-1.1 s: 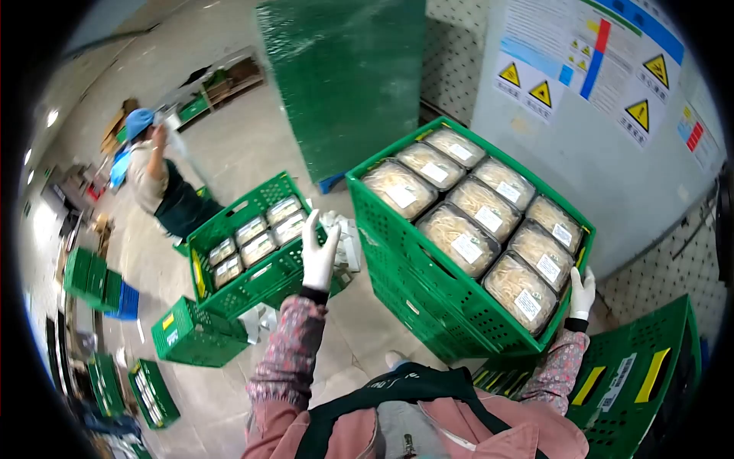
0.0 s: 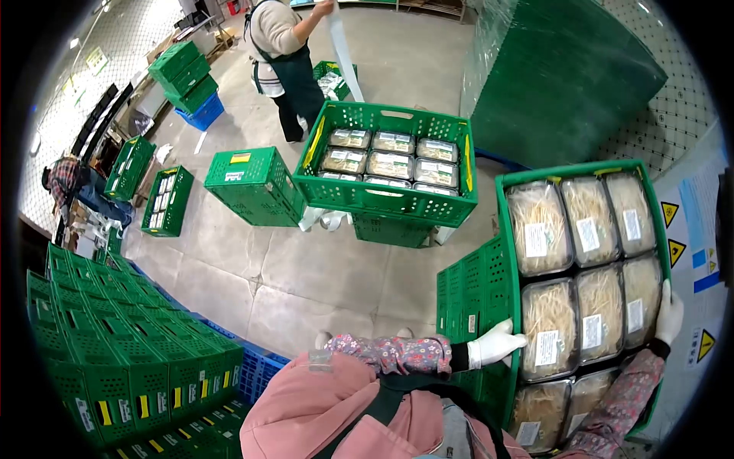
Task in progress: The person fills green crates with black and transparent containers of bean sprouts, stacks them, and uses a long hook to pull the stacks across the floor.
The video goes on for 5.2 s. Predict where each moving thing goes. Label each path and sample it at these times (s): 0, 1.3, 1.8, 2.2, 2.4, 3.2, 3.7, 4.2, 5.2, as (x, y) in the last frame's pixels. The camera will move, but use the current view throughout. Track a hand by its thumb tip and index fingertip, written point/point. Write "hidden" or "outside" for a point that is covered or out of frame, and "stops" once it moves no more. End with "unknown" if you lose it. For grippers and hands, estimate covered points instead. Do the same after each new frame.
green crate of bean sprout containers: (585, 308) (159, 232) (173, 169) (214, 170) (218, 176) (215, 167) stops
stack of green crates of bean sprout containers: (474, 308) (474, 308) (474, 308) (474, 308) (474, 308) (474, 308) (474, 308) (531, 346) (558, 327)
left hand: (526, 337)/(528, 327) (116, 204)/(119, 217) (153, 128)/(153, 133) (225, 123)/(221, 128) (222, 123)/(222, 126) (222, 173)/(233, 160) (454, 309)/(462, 290) (542, 324)/(522, 289) (578, 284)/(575, 261)
right hand: (668, 283)/(666, 294) (189, 243)/(196, 247) (177, 200)/(179, 205) (174, 200)/(168, 207) (192, 226)/(189, 230) (278, 323)/(280, 316) outside outside (520, 354)/(513, 353)

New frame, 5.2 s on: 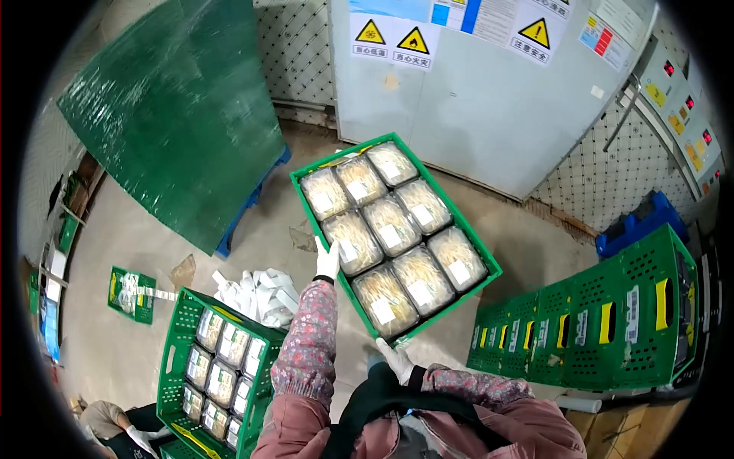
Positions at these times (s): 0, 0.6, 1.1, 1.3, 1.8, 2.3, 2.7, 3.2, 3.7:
stack of green crates of bean sprout containers: (392, 233) (395, 237) (394, 238) (393, 237) (360, 220) (359, 221) (356, 219) (305, 199) (298, 208)
left hand: (336, 242)/(314, 234) (338, 239)/(311, 236) (388, 327)/(371, 320) (386, 324)/(371, 320) (309, 281)/(291, 288) (318, 284)/(292, 295) (313, 270)/(287, 278) (236, 238)/(212, 239) (272, 290)/(253, 290)
right hand: (377, 342)/(381, 334) (471, 314)/(464, 313) (486, 262)/(484, 264) (485, 263)/(485, 266) (414, 319)/(414, 300) (422, 239)/(430, 224) (404, 247)/(421, 223) (342, 268)/(342, 231) (348, 265)/(330, 241)

